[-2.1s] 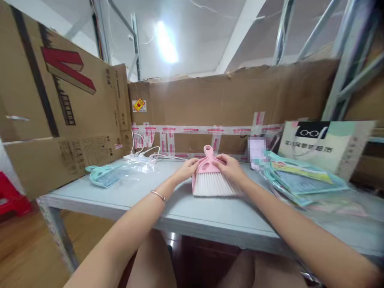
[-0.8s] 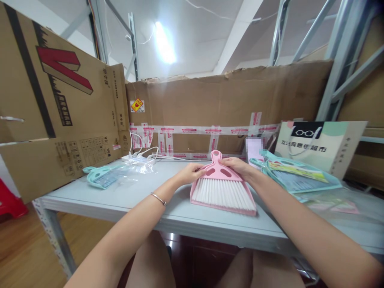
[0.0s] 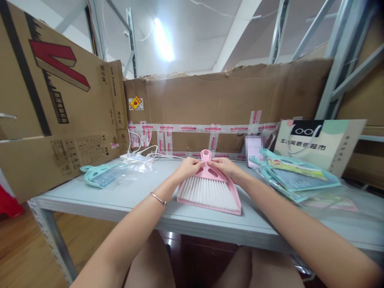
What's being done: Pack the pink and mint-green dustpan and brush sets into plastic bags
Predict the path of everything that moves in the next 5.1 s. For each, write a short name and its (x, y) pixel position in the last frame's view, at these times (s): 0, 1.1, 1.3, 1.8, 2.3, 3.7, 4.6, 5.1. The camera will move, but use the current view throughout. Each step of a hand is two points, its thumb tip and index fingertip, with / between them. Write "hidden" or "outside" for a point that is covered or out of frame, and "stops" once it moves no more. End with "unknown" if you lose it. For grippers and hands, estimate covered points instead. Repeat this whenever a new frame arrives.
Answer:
pink dustpan: (215, 190) (204, 191) (204, 191) (205, 189) (207, 187) (192, 164) (198, 172) (205, 154)
pink brush with white bristles: (206, 179) (202, 180) (202, 181) (204, 179) (205, 178) (190, 160) (197, 167) (203, 152)
yellow-green label card with white back: hidden hidden hidden hidden hidden (225, 169) (201, 180) (211, 160)
left hand: (206, 162)/(199, 173) (202, 165)/(199, 167) (203, 165)/(200, 167) (207, 168)/(208, 166) (205, 165)/(207, 163) (185, 153)/(185, 155) (202, 174)/(199, 161) (199, 155)/(191, 146)
right hand: (204, 165)/(204, 167) (201, 167)/(201, 167) (201, 167)/(202, 168) (202, 165)/(203, 167) (203, 164)/(203, 165) (223, 168)/(229, 160) (202, 174)/(205, 170) (207, 159)/(206, 156)

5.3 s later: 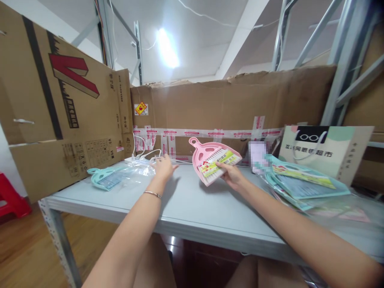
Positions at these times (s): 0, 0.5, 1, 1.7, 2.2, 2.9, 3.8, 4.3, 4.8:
pink dustpan: (213, 158) (218, 159) (227, 151) (229, 152) (229, 154) (214, 172) (217, 158) (212, 160) (211, 167)
pink brush with white bristles: (211, 156) (215, 156) (224, 149) (227, 150) (226, 151) (211, 170) (214, 155) (210, 158) (209, 163)
yellow-green label card with white back: (218, 165) (224, 164) (233, 157) (237, 156) (235, 158) (224, 170) (221, 161) (218, 165) (214, 169)
clear plastic bag: (142, 167) (183, 170) (188, 173) (198, 179) (199, 174) (186, 165) (202, 147) (204, 155) (206, 161)
left hand: (183, 164)/(172, 155) (190, 181)/(194, 180) unknown
right hand: (216, 164)/(217, 159) (218, 162)/(221, 158) (229, 156)/(233, 152) (231, 157)/(235, 153) (231, 157)/(234, 153) (220, 171)/(218, 165) (218, 161)/(219, 157) (215, 163)/(217, 158) unknown

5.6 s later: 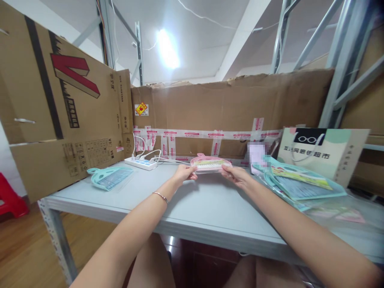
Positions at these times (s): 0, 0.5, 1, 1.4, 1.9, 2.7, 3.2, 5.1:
pink dustpan: (209, 165) (208, 170) (208, 174) (208, 167) (210, 167) (202, 165) (199, 154) (240, 157)
pink brush with white bristles: (208, 162) (206, 168) (207, 170) (207, 163) (210, 162) (202, 161) (197, 152) (236, 154)
yellow-green label card with white back: (210, 164) (208, 170) (208, 173) (208, 169) (210, 172) (202, 171) (203, 158) (231, 205)
clear plastic bag: (208, 163) (207, 170) (208, 173) (208, 169) (210, 169) (202, 169) (201, 164) (141, 165)
left hand: (199, 167)/(198, 172) (199, 178)/(197, 176) (196, 177)/(191, 177) (193, 183)/(196, 176) (193, 183)/(197, 178) (199, 165)/(196, 165) (195, 157)/(192, 153) (163, 159)/(162, 158)

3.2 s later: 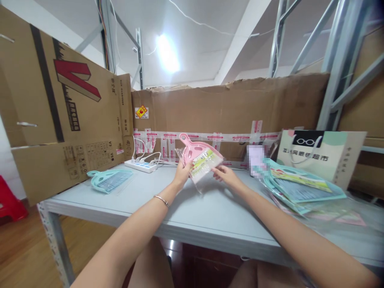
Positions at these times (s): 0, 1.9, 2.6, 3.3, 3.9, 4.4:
pink dustpan: (199, 157) (239, 159) (211, 166) (201, 166) (194, 178) (177, 169)
pink brush with white bristles: (197, 154) (236, 156) (210, 164) (200, 171) (195, 175) (204, 161)
yellow-green label card with white back: (202, 161) (231, 208) stops
clear plastic bag: (200, 166) (141, 168) (139, 171) stops
left hand: (195, 160)/(192, 155) (163, 162)/(161, 161) (193, 163)/(193, 154) (190, 157)/(189, 152) (193, 159)/(197, 156) (173, 147)/(174, 146)
right hand: (211, 169)/(213, 173) (251, 156)/(255, 159) (223, 162)/(224, 161) (195, 166)/(197, 162) (192, 167)/(196, 166) (205, 155)/(208, 161)

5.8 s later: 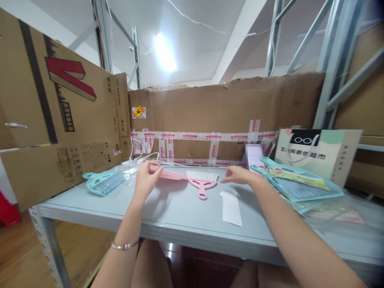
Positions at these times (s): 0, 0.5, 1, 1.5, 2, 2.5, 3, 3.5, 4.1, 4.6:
pink brush with white bristles: (202, 183) (202, 183) (202, 183) (210, 180) (211, 179) (207, 183) stops
yellow-green label card with white back: (231, 208) (230, 192) stops
mint-green dustpan: (300, 182) (300, 182) (300, 182) (300, 182) (262, 173) (222, 163) (200, 158) (226, 156) (228, 149) (198, 162)
mint-green brush with blue-grey bristles: (297, 183) (297, 183) (297, 183) (297, 183) (260, 173) (219, 163) (197, 158) (223, 155) (225, 148) (197, 161)
yellow-green label card with white back: (298, 177) (298, 177) (298, 177) (298, 177) (264, 167) (223, 156) (200, 154) (212, 161) (225, 187) (225, 187)
clear plastic bag: (306, 189) (306, 189) (306, 189) (306, 189) (268, 179) (230, 169) (204, 163) (172, 145) (140, 156) (139, 164)
left hand: (163, 167)/(159, 166) (174, 186)/(173, 182) (185, 183)/(186, 181) (215, 181)/(213, 181) (214, 174)/(213, 179) (203, 153)/(205, 159) (187, 152)/(182, 156) (159, 145)/(160, 152) (150, 152)/(132, 144) (191, 161)/(189, 151)
right hand: (222, 183)/(225, 179) (230, 186)/(233, 182) (225, 182)/(222, 180) (255, 153)/(255, 151) unknown

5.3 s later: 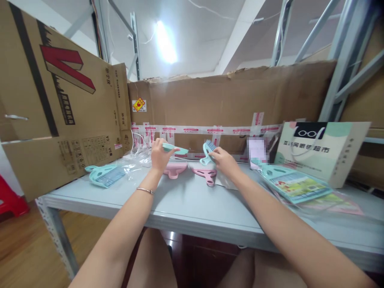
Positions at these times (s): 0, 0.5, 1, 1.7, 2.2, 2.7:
mint-green dustpan: (174, 149) (180, 165) (182, 165) (174, 166) stops
mint-green brush with blue-grey bristles: (208, 152) (203, 170) (201, 178) stops
mint-green dustpan and brush set with picture label: (295, 184) (295, 184) (262, 175) (213, 162) (201, 152) (226, 149)
clear plastic bag: (302, 191) (302, 191) (270, 184) (221, 173) (202, 159) (151, 143)
left hand: (177, 147)/(169, 148) (171, 169)/(176, 167) (181, 161)/(181, 165) (194, 154)/(190, 150) (182, 149)/(176, 152) (149, 146)/(144, 147)
right hand: (214, 160)/(208, 158) (212, 170)/(202, 167) unknown

